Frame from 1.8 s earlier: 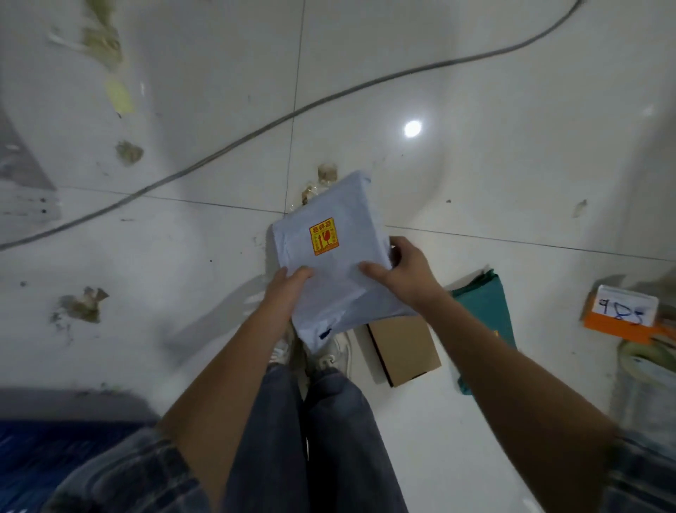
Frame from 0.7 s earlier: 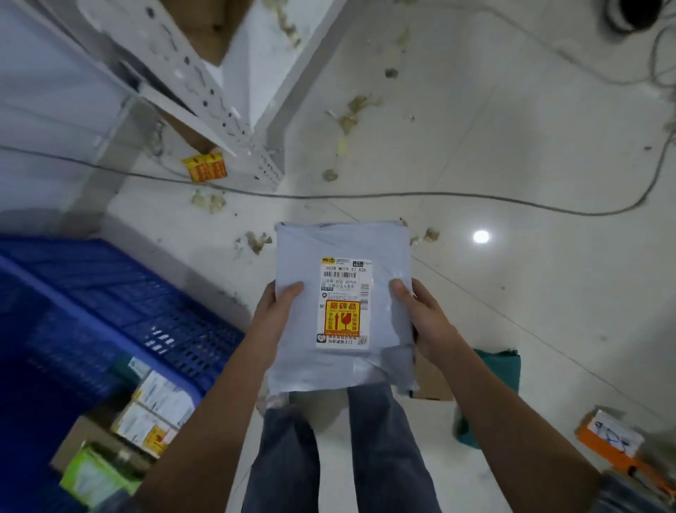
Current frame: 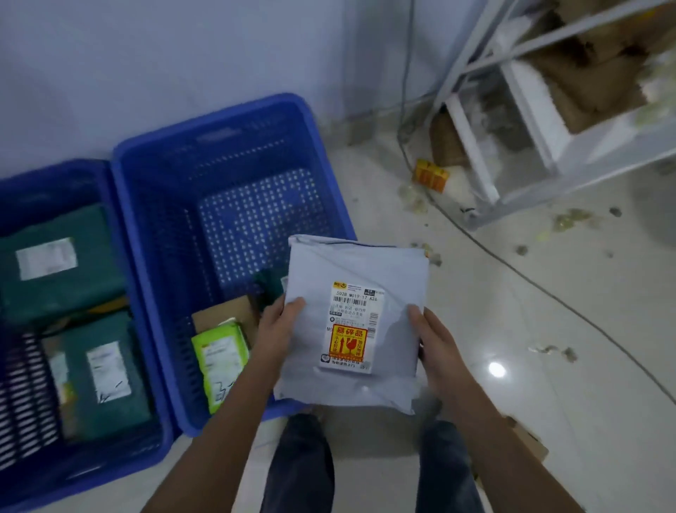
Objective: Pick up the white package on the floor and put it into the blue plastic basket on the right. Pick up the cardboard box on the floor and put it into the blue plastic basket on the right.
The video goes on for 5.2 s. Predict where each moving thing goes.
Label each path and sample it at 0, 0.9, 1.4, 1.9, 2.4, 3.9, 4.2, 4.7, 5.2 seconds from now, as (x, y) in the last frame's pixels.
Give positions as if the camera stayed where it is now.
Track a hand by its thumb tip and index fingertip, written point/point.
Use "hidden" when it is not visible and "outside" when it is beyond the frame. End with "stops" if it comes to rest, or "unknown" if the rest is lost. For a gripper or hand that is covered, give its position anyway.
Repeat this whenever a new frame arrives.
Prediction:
white plastic mailer package: (354, 320) (227, 229) (239, 256) stops
flat brown cardboard box: (527, 443) (527, 443) (527, 443) (527, 443) (527, 443) (522, 468) (525, 469) (548, 503) outside
left hand: (301, 296)/(304, 287) (197, 230)/(193, 232) (243, 265)/(239, 274) (224, 294)/(232, 296) (301, 355)/(303, 368) (497, 468)/(487, 461) (500, 467)/(479, 454) (526, 488)/(515, 468) (558, 474)/(544, 452)
right hand: (407, 309)/(395, 307) (252, 219)/(256, 208) (264, 264)/(269, 261) (318, 297)/(309, 300) (416, 464)/(412, 468) (508, 496)/(507, 497) (506, 491)/(517, 508) outside/(543, 504) outside

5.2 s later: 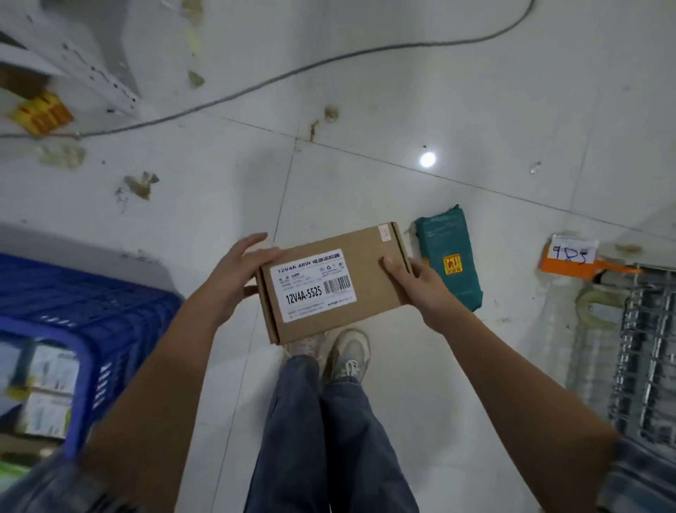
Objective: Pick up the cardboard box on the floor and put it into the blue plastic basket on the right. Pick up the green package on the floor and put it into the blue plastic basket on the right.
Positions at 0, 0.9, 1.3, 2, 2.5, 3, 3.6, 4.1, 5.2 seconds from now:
flat brown cardboard box: (335, 282) outside outside (29, 349) (19, 350) stops
left hand: (283, 252)/(280, 242) outside outside (24, 374)/(19, 396) outside/(13, 397) outside (289, 312)/(286, 317) (348, 259)/(350, 268) (454, 242)/(430, 230)
right hand: (382, 256)/(383, 262) outside outside (56, 330)/(64, 287) outside (195, 360)/(195, 366) (411, 349)/(404, 355) (486, 365)/(476, 367) (472, 285)/(463, 293)

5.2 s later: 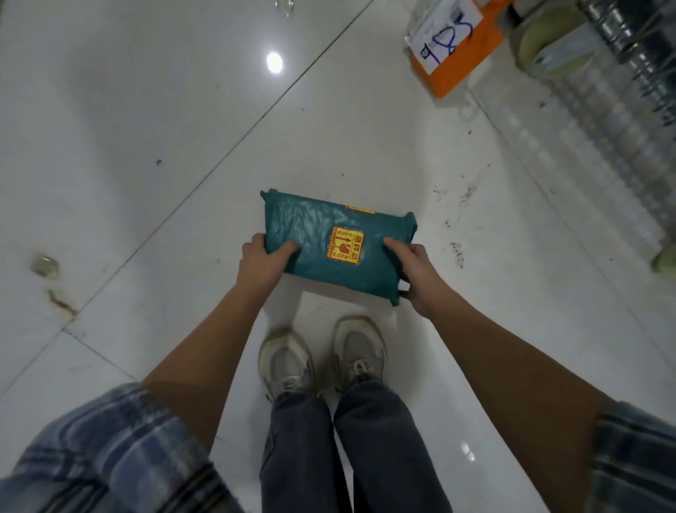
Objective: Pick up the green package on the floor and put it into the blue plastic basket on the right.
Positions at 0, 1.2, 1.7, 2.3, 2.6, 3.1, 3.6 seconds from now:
green plastic mailer package: (338, 245) (201, 385) outside outside outside outside outside
left hand: (301, 240)/(277, 238) outside/(45, 365) outside outside outside outside outside
right hand: (383, 240)/(391, 246) (303, 377)/(310, 333) outside/(158, 394) outside outside outside outside

